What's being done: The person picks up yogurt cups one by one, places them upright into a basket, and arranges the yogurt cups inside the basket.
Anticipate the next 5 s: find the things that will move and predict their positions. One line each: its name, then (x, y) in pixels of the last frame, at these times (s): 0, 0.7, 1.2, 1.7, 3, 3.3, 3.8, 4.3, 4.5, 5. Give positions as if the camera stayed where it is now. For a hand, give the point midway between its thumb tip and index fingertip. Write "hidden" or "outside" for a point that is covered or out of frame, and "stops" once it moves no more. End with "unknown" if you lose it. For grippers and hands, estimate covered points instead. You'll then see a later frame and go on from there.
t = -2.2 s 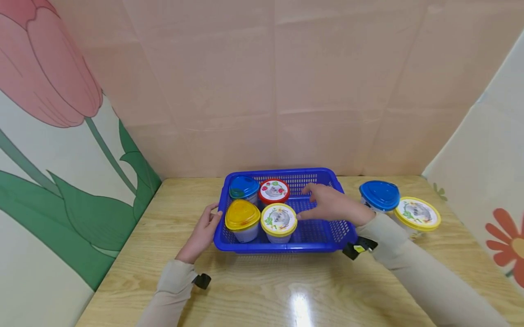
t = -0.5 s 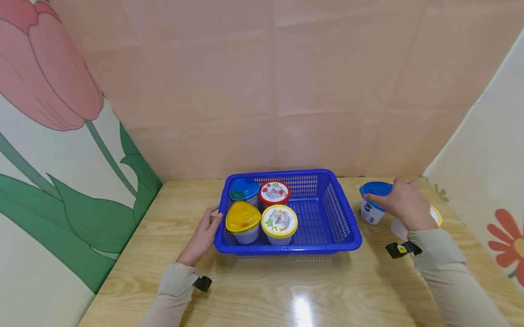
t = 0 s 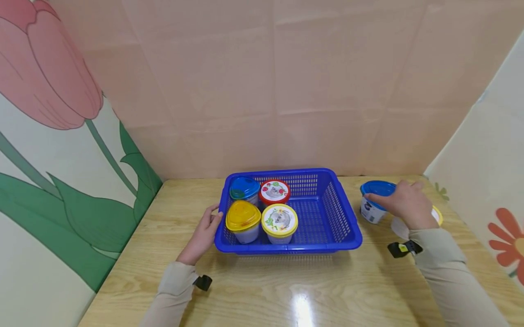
yogurt cup with blue lid: (377, 201) (376, 201) (374, 200) (371, 195) (366, 185) (364, 182) (360, 178) (353, 175) (350, 175) (343, 176)
right hand: (395, 197) (394, 197) (391, 196) (390, 187) (387, 177) (384, 175) (378, 170) (372, 167) (369, 167) (359, 167)

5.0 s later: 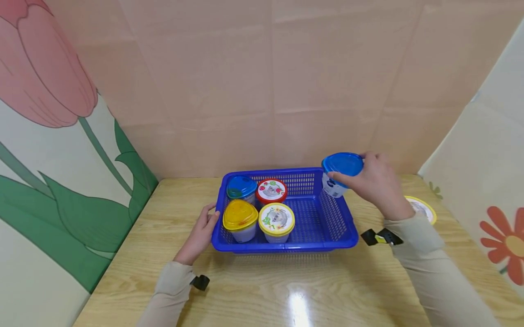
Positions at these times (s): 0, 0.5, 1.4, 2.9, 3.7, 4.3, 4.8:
yogurt cup with blue lid: (341, 174) (334, 174) (323, 177) (309, 186) (305, 191) stops
right hand: (356, 166) (350, 166) (339, 169) (323, 176) (318, 181) stops

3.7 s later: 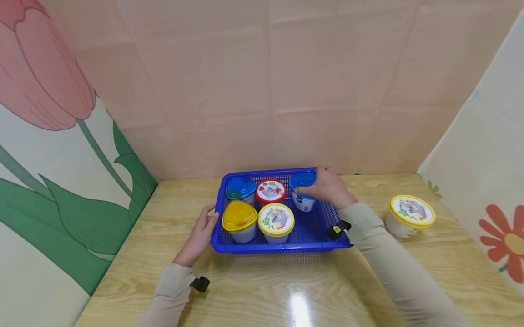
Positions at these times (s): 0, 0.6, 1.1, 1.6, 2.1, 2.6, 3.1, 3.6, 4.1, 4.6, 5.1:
right hand: (317, 181) (317, 182) (317, 182) (317, 183) (317, 183) (319, 181) (322, 179) (326, 178) (335, 178) (355, 181) (383, 202)

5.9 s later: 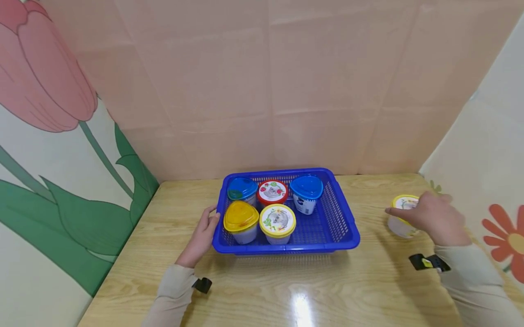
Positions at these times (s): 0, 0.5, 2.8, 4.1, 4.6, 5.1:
yogurt cup with yellow-rimmed koala lid: (409, 216) (408, 215) (400, 211) (381, 196) (375, 191) (361, 190)
right hand: (416, 214) (422, 215) (421, 212) (399, 200) (391, 195) (378, 193)

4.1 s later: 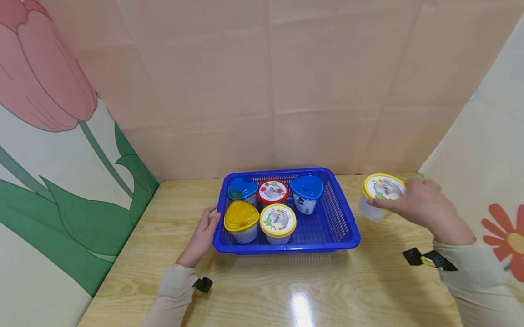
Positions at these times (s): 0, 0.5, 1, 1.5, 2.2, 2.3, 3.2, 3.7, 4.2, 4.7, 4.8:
yogurt cup with yellow-rimmed koala lid: (382, 196) (376, 191) (361, 190) (344, 193) (330, 201) (328, 203) (320, 216) (317, 220) stops
right hand: (400, 200) (392, 195) (379, 193) (360, 191) (345, 199) (343, 200) (332, 214) (329, 220) (328, 225) stops

